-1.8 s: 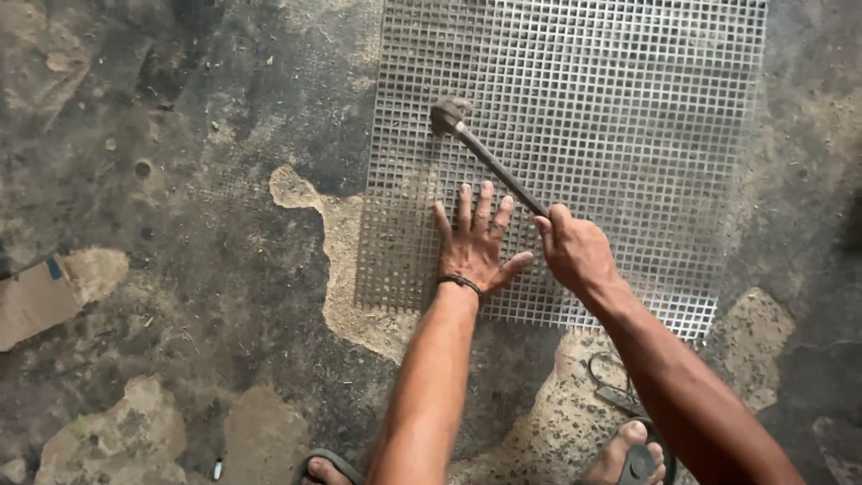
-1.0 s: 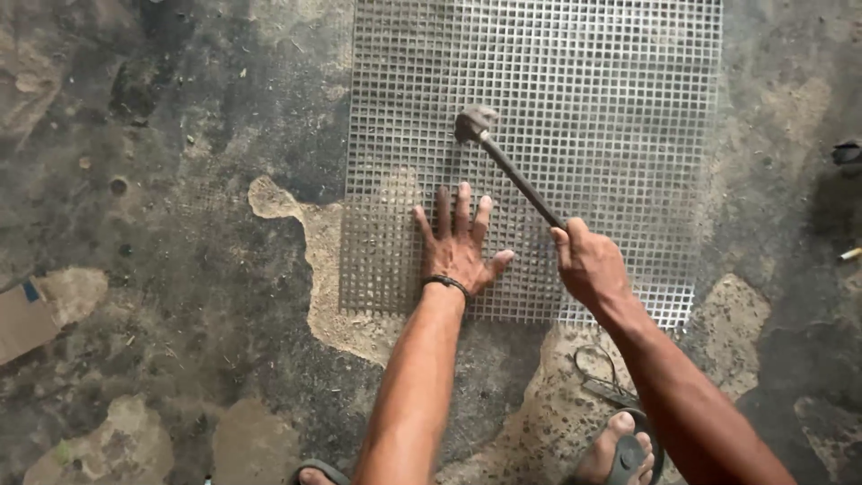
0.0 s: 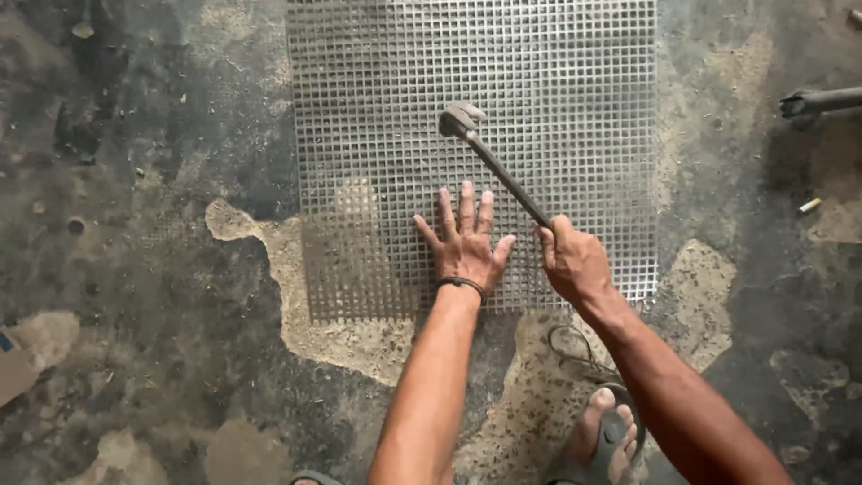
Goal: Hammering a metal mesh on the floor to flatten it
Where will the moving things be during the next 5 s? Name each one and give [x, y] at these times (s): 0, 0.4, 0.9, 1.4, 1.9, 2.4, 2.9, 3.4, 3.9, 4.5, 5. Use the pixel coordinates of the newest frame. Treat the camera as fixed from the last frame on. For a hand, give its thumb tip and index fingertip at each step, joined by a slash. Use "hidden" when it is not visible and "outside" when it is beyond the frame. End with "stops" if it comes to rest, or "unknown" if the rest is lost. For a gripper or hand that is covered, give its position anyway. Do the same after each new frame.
claw hammer with dark handle: [506, 176] [535, 191] [559, 198] [562, 201] [561, 208] [573, 213] [584, 208] [563, 218] [593, 222] [629, 206] [619, 184]
square metal mesh sheet: [475, 135] [475, 142] [474, 143] [454, 148] [438, 156] [425, 164] [422, 154] [420, 156] [422, 157] [419, 160] [417, 162]
left hand: [512, 243]/[487, 200] [512, 246]/[487, 203] [512, 246]/[486, 204] [491, 253]/[466, 211] [509, 249]/[489, 206] [518, 264]/[501, 222] [510, 263]/[498, 220] [507, 263]/[494, 221] [506, 263]/[495, 222] [503, 269]/[489, 228] [502, 272]/[488, 231]
right hand: [542, 235]/[556, 244] [562, 243]/[574, 252] [580, 246]/[591, 257] [587, 252]/[598, 262] [590, 258]/[602, 267] [603, 262]/[617, 273] [609, 263]/[620, 274] [595, 262]/[606, 269] [619, 268]/[628, 278] [646, 261]/[653, 275] [628, 231]/[636, 248]

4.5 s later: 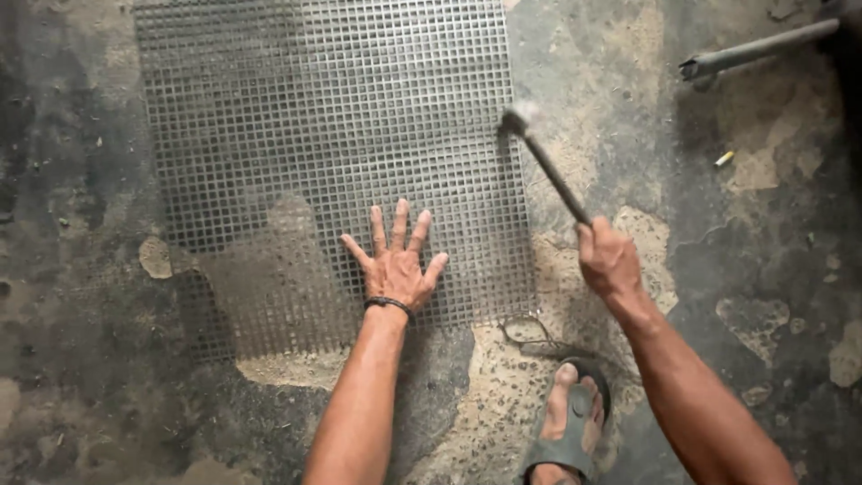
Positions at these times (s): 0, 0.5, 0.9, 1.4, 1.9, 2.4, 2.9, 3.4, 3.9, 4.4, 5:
claw hammer with dark handle: [555, 176] [542, 156] [540, 131] [539, 129] [499, 146] [477, 137] [487, 169] [476, 111] [464, 92] [471, 113] [477, 112]
right hand: [577, 228]/[587, 240] [557, 202]/[568, 217] [551, 187]/[558, 201] [550, 188]/[560, 199] [525, 198]/[536, 205] [509, 188]/[521, 195] [522, 219]/[535, 224] [505, 161]/[519, 170] [487, 135]/[504, 148] [502, 159]/[516, 169] [506, 169]/[520, 180]

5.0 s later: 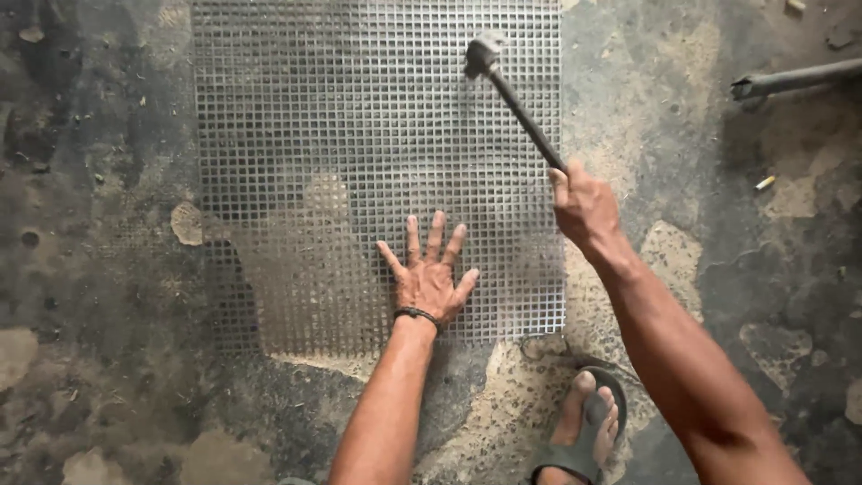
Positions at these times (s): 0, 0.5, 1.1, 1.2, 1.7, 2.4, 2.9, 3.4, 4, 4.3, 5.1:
claw hammer with dark handle: [524, 116] [551, 127] [580, 128] [582, 129] [577, 108] [531, 90] [555, 105] [596, 115] [594, 125] [597, 144] [546, 138]
square metal mesh sheet: [381, 164] [382, 167] [378, 168] [381, 168] [380, 172] [381, 169] [381, 174] [385, 185] [384, 183] stops
right hand: [548, 177]/[560, 188] [572, 182]/[576, 190] [592, 186]/[594, 198] [594, 187]/[599, 200] [585, 158]/[593, 174] [551, 147]/[559, 160] [570, 163]/[580, 175] [609, 182]/[607, 190] [602, 186]/[605, 206] [606, 204]/[609, 222] [565, 193]/[572, 208]

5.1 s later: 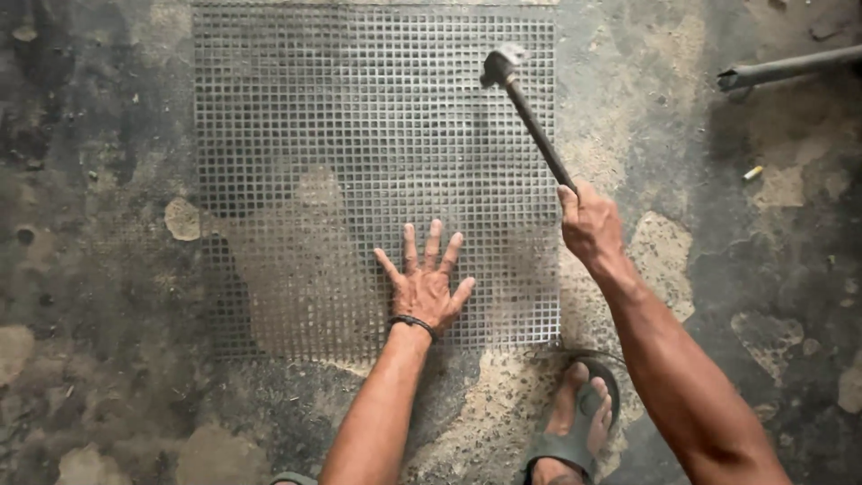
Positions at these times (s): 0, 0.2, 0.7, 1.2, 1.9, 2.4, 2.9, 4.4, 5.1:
claw hammer with dark handle: [536, 131] [521, 134] [559, 180] [534, 181] [515, 151] [505, 128] [500, 100] [535, 121] [549, 135]
square metal mesh sheet: [379, 175] [385, 177] [443, 169] [447, 171] stops
left hand: [473, 281]/[457, 238] [480, 279]/[466, 236] [534, 273]/[523, 230] [536, 272]/[525, 230] [539, 273]/[529, 231] [542, 275]/[530, 234] [539, 278]/[531, 234] stops
right hand: [556, 187]/[563, 201] [549, 188]/[562, 201] [581, 234]/[583, 252] [559, 230]/[567, 244] [543, 207]/[554, 224] [534, 182]/[545, 198] [524, 153]/[537, 174] [552, 175]/[558, 194] [566, 197]/[575, 216]

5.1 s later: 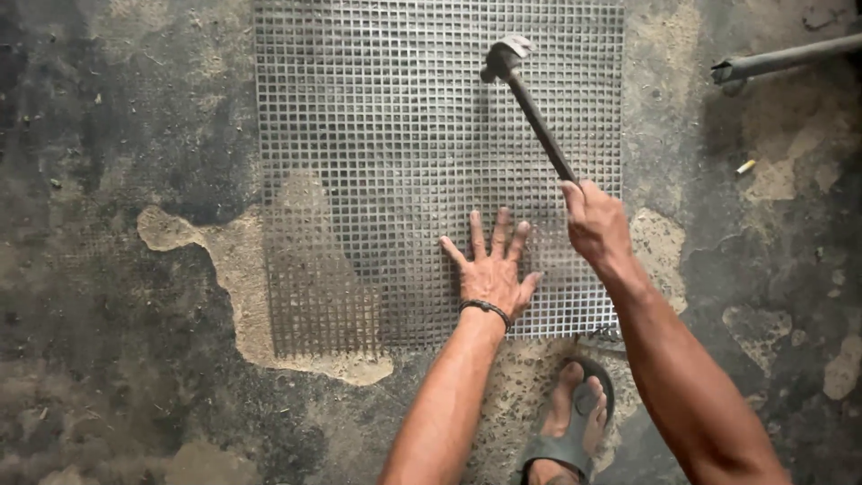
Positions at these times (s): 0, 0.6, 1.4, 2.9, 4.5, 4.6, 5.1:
claw hammer with dark handle: [540, 124] [528, 158] [546, 194] [550, 111] [569, 112] [574, 128] [477, 150]
square metal mesh sheet: [440, 167] [438, 167] [433, 166] [437, 168] [445, 168] [448, 183] [495, 180]
left hand: [534, 275]/[521, 225] [532, 278]/[520, 228] [533, 275]/[521, 225] [533, 278]/[520, 227] [406, 202]/[357, 160] [404, 216]/[357, 174] [462, 243]/[418, 194]
right hand: [558, 188]/[567, 206] [550, 215]/[563, 234] [568, 242]/[571, 259] [563, 172]/[567, 193] [595, 183]/[598, 192] [604, 192]/[603, 205] [506, 210]/[508, 219]

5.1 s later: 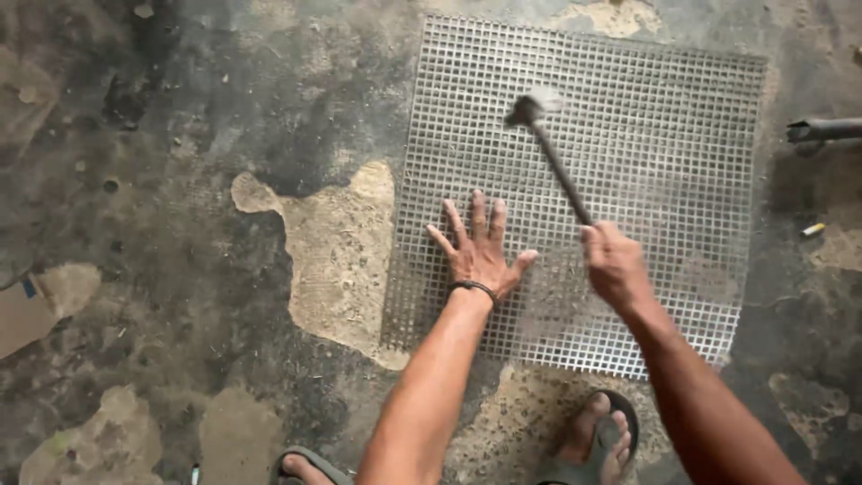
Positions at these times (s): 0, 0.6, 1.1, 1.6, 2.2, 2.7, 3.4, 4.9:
claw hammer with dark handle: [562, 172] [473, 155] [482, 163] [506, 179] [545, 183] [565, 162] [475, 137] [467, 149]
square metal mesh sheet: [574, 202] [573, 186] [571, 192] [567, 198] [566, 197] [524, 169] [506, 153] [495, 164]
left hand: [532, 255]/[498, 204] [518, 246]/[498, 205] [528, 248]/[498, 205] [530, 253]/[498, 206] [532, 253]/[498, 204] [488, 227]/[453, 178] [468, 213]/[432, 165] [457, 219]/[422, 168]
right hand: [580, 230]/[579, 241] [506, 203]/[522, 214] [516, 209]/[533, 220] [538, 224]/[555, 237] [569, 234]/[581, 250] [586, 219]/[593, 236] [504, 189]/[521, 201] [500, 192]/[519, 203]

